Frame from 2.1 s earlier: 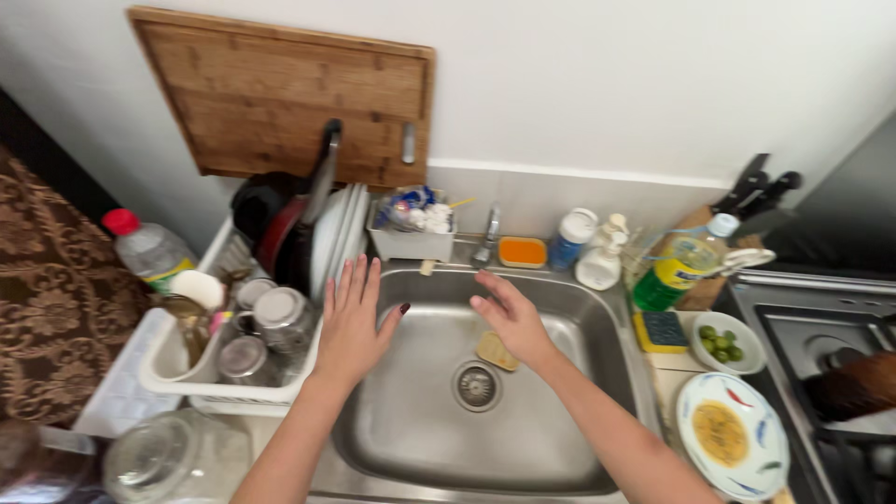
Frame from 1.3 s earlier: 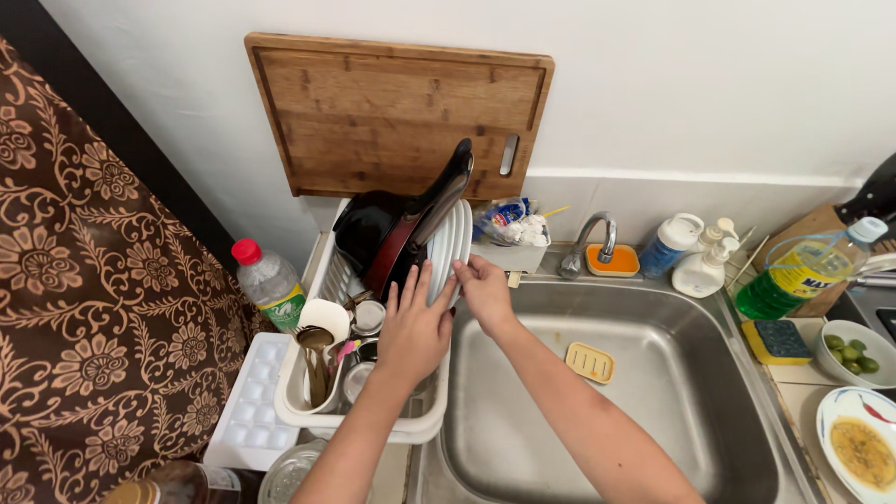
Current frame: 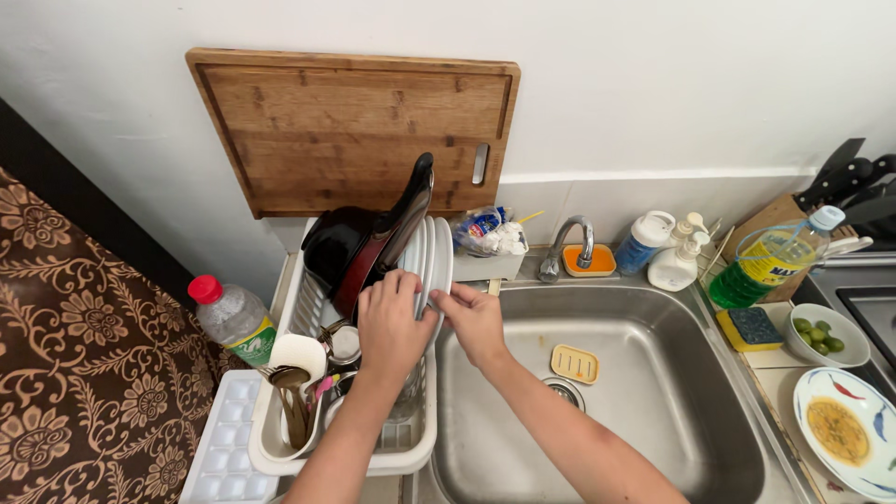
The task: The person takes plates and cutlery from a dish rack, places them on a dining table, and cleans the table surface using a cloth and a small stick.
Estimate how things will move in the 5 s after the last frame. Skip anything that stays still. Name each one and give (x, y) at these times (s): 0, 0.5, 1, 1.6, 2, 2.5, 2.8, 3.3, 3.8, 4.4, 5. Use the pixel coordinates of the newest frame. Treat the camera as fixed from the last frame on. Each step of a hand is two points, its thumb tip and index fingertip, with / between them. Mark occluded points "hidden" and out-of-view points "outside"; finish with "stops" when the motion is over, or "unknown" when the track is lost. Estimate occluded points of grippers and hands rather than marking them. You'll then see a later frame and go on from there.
white plate: (442, 259) (447, 266) (455, 271) (486, 291) (506, 331) (598, 434) outside outside outside outside outside
left hand: (428, 306)/(417, 289) (434, 305)/(418, 289) (432, 327)/(428, 274) (439, 336)/(442, 278) (473, 323)/(466, 301) (560, 398)/(546, 371) (617, 494)/(607, 450) outside outside/(627, 498) outside/(604, 479) outside/(612, 455)
right hand: (436, 294)/(432, 286) (443, 308)/(439, 295) (468, 265)/(461, 268) (530, 266)/(520, 267) (539, 319)/(534, 313) outside/(619, 488) outside outside outside outside outside

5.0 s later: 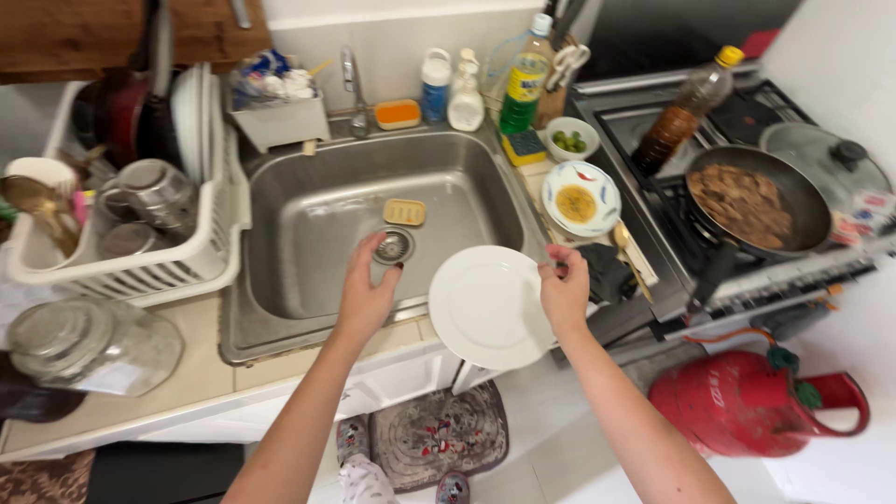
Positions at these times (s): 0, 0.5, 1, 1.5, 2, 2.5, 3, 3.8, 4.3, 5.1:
white plate: (209, 120) (209, 120) (209, 120) (226, 119) (206, 108) (205, 107) (217, 100) (273, 162) (387, 235) (510, 318)
left hand: (396, 269)/(383, 234) (253, 224)/(243, 193) (173, 185)/(171, 158) (186, 182)/(189, 160) (188, 183)/(188, 161) (218, 207)/(195, 168) (216, 203)/(194, 167) (250, 177)/(252, 166) (370, 220)/(357, 213) (447, 301)/(443, 293)
right hand: (541, 266)/(550, 251) (396, 204)/(399, 188) (254, 145)/(254, 145) (236, 141)/(230, 148) (210, 137)/(219, 143) (214, 112)/(227, 122) (247, 95)/(255, 104) (305, 177)/(314, 177) (408, 279)/(409, 259) (513, 365)/(503, 342)

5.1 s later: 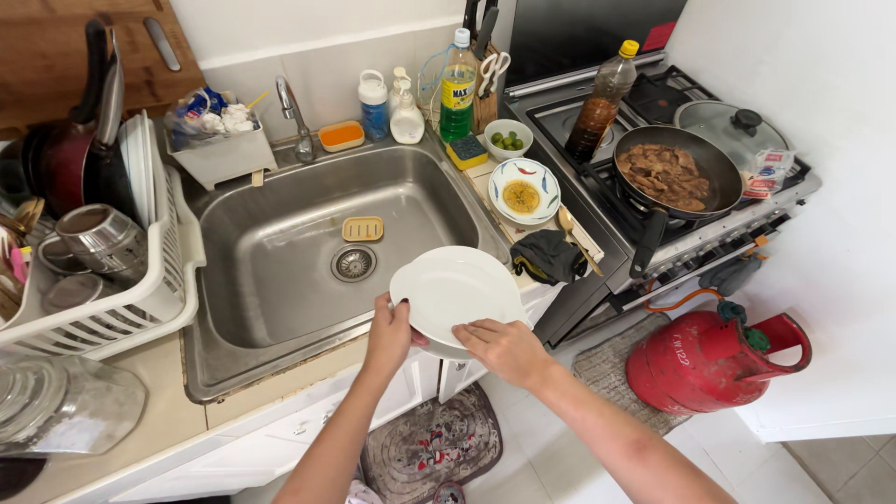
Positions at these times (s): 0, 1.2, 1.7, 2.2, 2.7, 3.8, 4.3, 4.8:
white plate: (459, 304) (458, 301) (460, 293) (459, 278) stops
white plate: (147, 165) (147, 165) (147, 165) (147, 165) (147, 165) (211, 167) (195, 165) (206, 167)
left hand: (404, 301)/(401, 296) (405, 322)/(392, 305) (412, 307)/(395, 294) (420, 308)/(398, 296) (314, 222)/(284, 192) (147, 208)/(116, 170) (152, 211)/(112, 170) (151, 220)/(109, 180)
right hand: (470, 347)/(457, 327) (468, 355)/(468, 333) (480, 325)/(479, 313) (454, 292)/(453, 281) (339, 228)/(337, 220) (210, 177)/(210, 180) (192, 177)/(198, 178) (210, 155)/(214, 155)

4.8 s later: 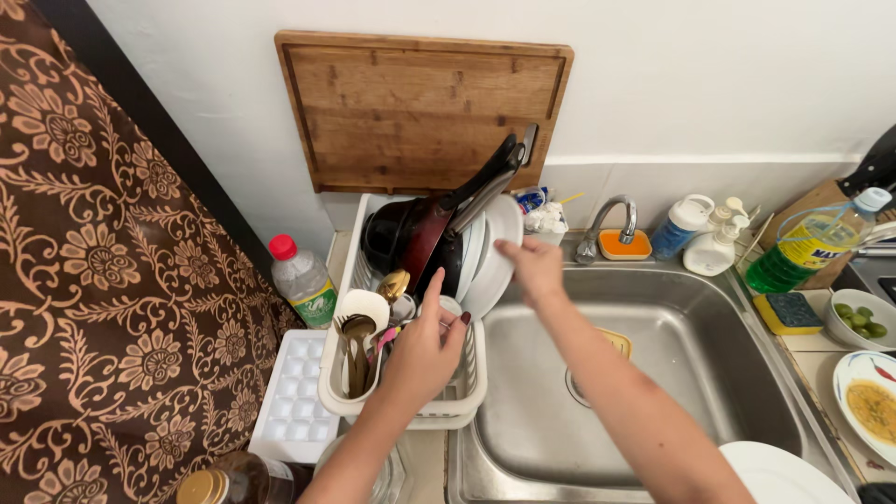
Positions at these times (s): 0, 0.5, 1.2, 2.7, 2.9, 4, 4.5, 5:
white plate: (493, 255) (517, 256) (615, 324) outside outside outside outside outside
left hand: (464, 323)/(439, 271) (489, 336)/(467, 281) (554, 372)/(525, 314) (668, 457)/(658, 428) (665, 459)/(656, 429) (664, 463)/(642, 440) (647, 463)/(640, 438) (591, 359)/(597, 343)
right hand: (499, 244)/(499, 241) (544, 243)/(541, 239) (630, 312)/(623, 303) outside outside outside outside/(782, 495) (660, 387)/(650, 371)

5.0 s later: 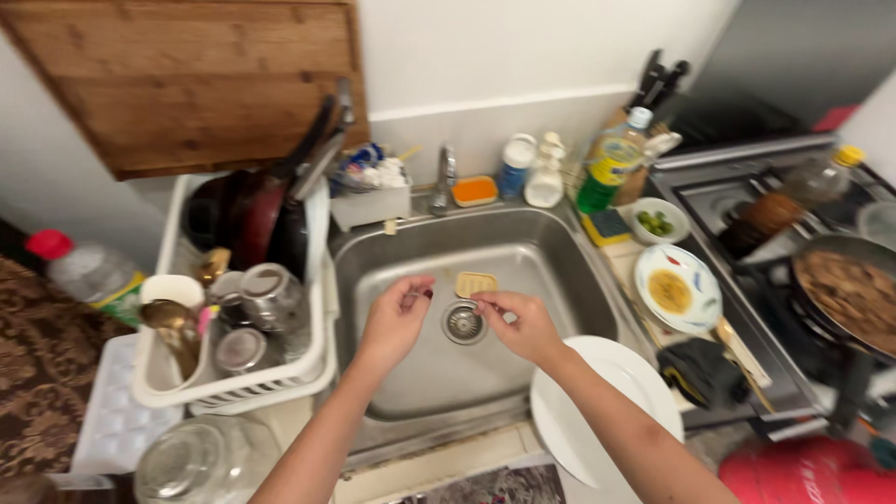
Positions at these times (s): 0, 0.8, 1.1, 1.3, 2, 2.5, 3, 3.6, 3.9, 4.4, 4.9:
left hand: (426, 297)/(432, 282) (329, 258)/(325, 236) (335, 259)/(324, 229) (339, 257)/(325, 228) (352, 263)/(324, 231) (349, 264)/(320, 231) (348, 270)/(322, 234) (363, 289)/(358, 256) (366, 305)/(359, 272) (272, 317)/(246, 280) (121, 326)/(120, 297)
right hand: (482, 307)/(474, 295) (342, 211)/(343, 208) (340, 208)/(334, 213) (334, 220)/(335, 217) (332, 214)/(331, 214) (336, 219)/(331, 215) (367, 251)/(363, 234) (430, 286)/(414, 271) (434, 306)/(409, 288) (398, 304)/(376, 296) (197, 313)/(180, 284)

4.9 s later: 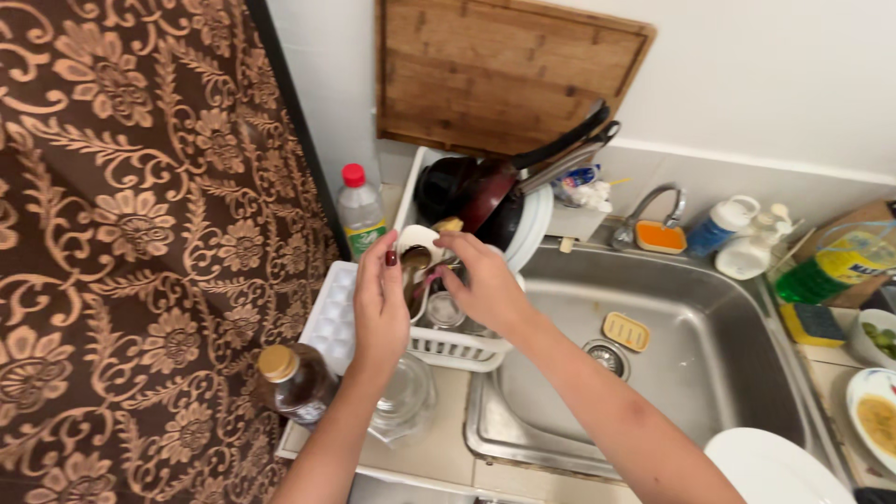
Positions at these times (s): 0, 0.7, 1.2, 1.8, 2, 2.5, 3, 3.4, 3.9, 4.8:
gold spoon: (416, 276) (421, 261) (494, 288) (463, 293) (475, 320) (524, 345) (544, 353) (591, 359) (699, 435) outside
gold spoon: (412, 273) (412, 273) (403, 270) (447, 291) (461, 320) (509, 350) (527, 357) (568, 362) (666, 425) outside
bunch of gold forks: (410, 286) (410, 286) (410, 286) (410, 286) (410, 286) (410, 277) (409, 267) (491, 248) (678, 379) outside
left hand: (391, 260)/(393, 236) (389, 260)/(388, 234) (389, 266)/(396, 248) (433, 240)/(444, 220) (456, 249)/(466, 233) (438, 261)/(422, 231) (424, 246)/(426, 243) (471, 202)/(471, 188) (666, 315)/(675, 292) (747, 452)/(750, 442)
right hand: (439, 270)/(437, 242) (440, 227)/(438, 221) (496, 226)/(484, 225) (488, 233)/(460, 225) (482, 252)/(455, 246) (509, 274)/(491, 279) (530, 282)/(511, 289) (589, 282)/(565, 286) (712, 355)/(694, 343) (787, 484)/(781, 470)

